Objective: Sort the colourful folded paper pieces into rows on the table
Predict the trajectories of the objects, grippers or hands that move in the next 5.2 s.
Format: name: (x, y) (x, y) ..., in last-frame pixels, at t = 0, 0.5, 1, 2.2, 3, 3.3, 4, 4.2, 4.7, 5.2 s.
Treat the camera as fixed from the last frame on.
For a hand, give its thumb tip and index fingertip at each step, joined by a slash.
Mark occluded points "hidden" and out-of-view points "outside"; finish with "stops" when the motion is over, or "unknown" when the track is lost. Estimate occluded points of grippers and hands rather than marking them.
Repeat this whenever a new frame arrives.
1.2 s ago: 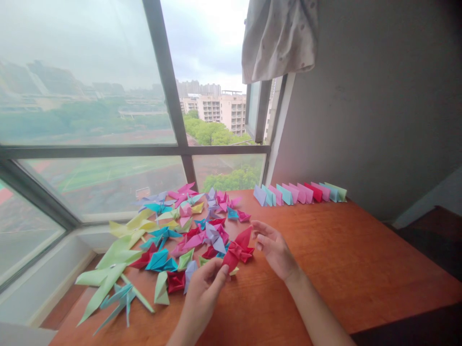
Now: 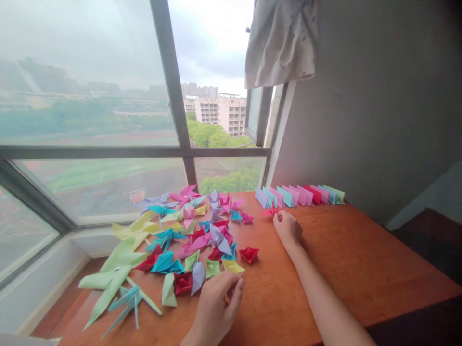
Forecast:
lavender paper crane: (219, 238) (219, 238) (219, 238) (250, 226) (292, 210) (289, 209) (293, 213) stops
left hand: (241, 282)/(240, 295) (240, 282)/(239, 295) (237, 279)/(240, 286) (248, 229)/(249, 225) (241, 259)/(246, 259) (241, 261)/(248, 260) stops
right hand: (277, 216)/(278, 221) (274, 218)/(275, 222) (278, 218)/(275, 223) (254, 230)/(254, 233) (299, 214)/(299, 216) stops

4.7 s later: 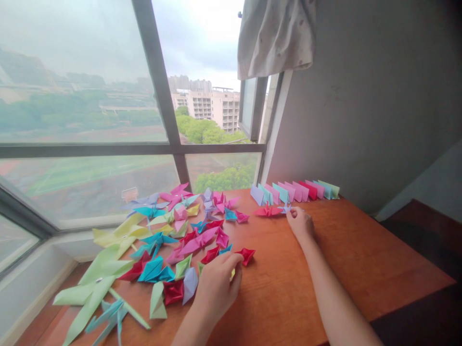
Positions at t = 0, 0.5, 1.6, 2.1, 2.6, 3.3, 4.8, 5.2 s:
magenta paper crane: (204, 237) (204, 237) (204, 237) (204, 237) (204, 237) (208, 237) (310, 201) (305, 208)
left hand: (237, 266)/(245, 266) (237, 266)/(245, 266) (237, 267)/(245, 267) (238, 267)/(245, 267) (237, 266)/(244, 265) (200, 243)/(202, 239) (245, 245)/(252, 243) (246, 246)/(251, 246)
right hand: (289, 212)/(289, 213) (292, 213)/(292, 213) (289, 213)/(289, 213) (290, 213)/(290, 213) (292, 211)/(294, 208) (276, 212)/(275, 215) (313, 206)/(314, 208) (310, 211)/(310, 213)

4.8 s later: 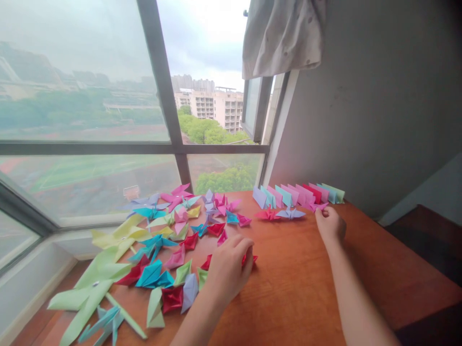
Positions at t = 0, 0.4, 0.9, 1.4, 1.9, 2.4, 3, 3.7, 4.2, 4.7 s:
magenta paper crane: (316, 207) (310, 213) stops
lavender paper crane: (211, 210) (211, 210) (211, 210) (211, 210) (211, 210) (211, 210) (207, 206) (246, 230) (252, 229) (252, 235)
left hand: (248, 251)/(254, 250) (248, 253)/(254, 252) (249, 253)/(254, 252) (249, 253)/(254, 252) (239, 244)/(244, 242) (201, 229)/(199, 223) (203, 222)/(204, 224) (243, 240)/(239, 244) (248, 242)/(248, 249) (247, 242)/(244, 250)
right hand: (318, 211)/(318, 213) (314, 216)/(314, 217) (315, 216)/(316, 215) (314, 216)/(314, 214) (312, 210)/(311, 209) (286, 216)/(285, 218) (282, 215)/(280, 214) (255, 227)/(251, 226) (256, 226)/(259, 219) (263, 221)/(261, 226)

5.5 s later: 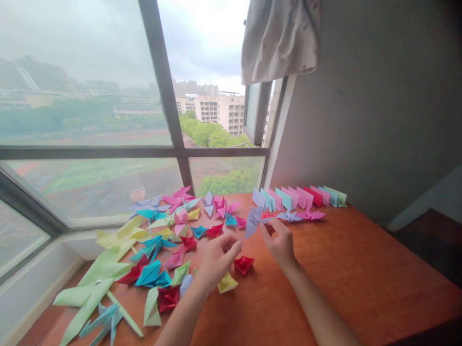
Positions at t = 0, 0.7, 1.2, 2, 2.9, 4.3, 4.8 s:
lavender paper crane: (255, 220) (338, 220) (330, 213) stops
magenta paper crane: (231, 209) (231, 209) (231, 209) (231, 209) (227, 211) (248, 247) (249, 247)
left hand: (242, 243)/(241, 251) (248, 250)/(247, 258) (248, 250)/(247, 258) (244, 250)/(245, 256) (219, 238)/(221, 242) (243, 245)/(242, 254) (242, 244)/(237, 256)
right hand: (262, 225)/(264, 232) (345, 225)/(346, 228) (334, 219)/(334, 222) (330, 218)/(329, 219) (233, 211)/(233, 209) (255, 230)/(254, 231) (268, 231)/(267, 233)

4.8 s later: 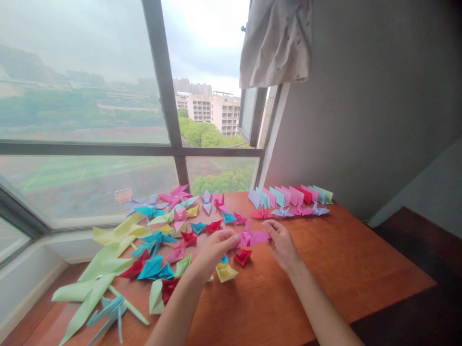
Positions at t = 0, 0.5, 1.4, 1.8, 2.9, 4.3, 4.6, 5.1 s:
magenta paper crane: (250, 236) (249, 229) (345, 214) (334, 209) stops
light pink paper crane: (180, 213) (180, 213) (180, 213) (180, 213) (180, 213) (179, 214) (195, 210) (246, 227)
left hand: (242, 236)/(238, 248) (246, 234)/(242, 247) (252, 243)/(249, 255) (252, 243)/(250, 256) (246, 243)/(245, 252) (177, 211)/(177, 214) (189, 207)/(189, 206) (240, 232)/(242, 231)
right hand: (265, 224)/(264, 227) (254, 236)/(254, 241) (351, 217)/(352, 220) (339, 212)/(339, 214) (334, 208)/(337, 207) (258, 233)/(254, 231) (257, 233)/(254, 231) (250, 239)/(247, 237)

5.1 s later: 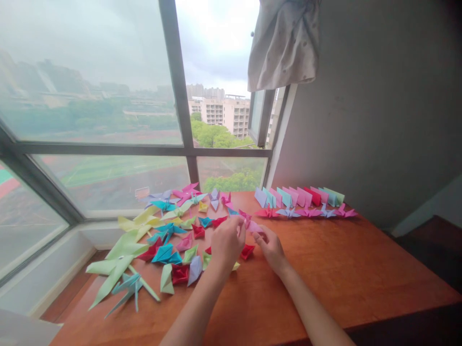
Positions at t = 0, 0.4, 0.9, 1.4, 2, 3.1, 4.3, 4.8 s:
light pink paper crane: (249, 223) (255, 227) (254, 236) (244, 229) (277, 218) (282, 222) stops
left hand: (242, 226)/(245, 226) (244, 230)/(245, 229) (246, 242)/(243, 238) (238, 237)/(237, 246) (239, 242)/(240, 250) (239, 245)/(239, 253) stops
right hand: (253, 234)/(250, 232) (264, 225)/(262, 230) (260, 230)/(259, 231) (261, 228)/(262, 227) (280, 223)/(281, 226) (289, 225)/(287, 225) stops

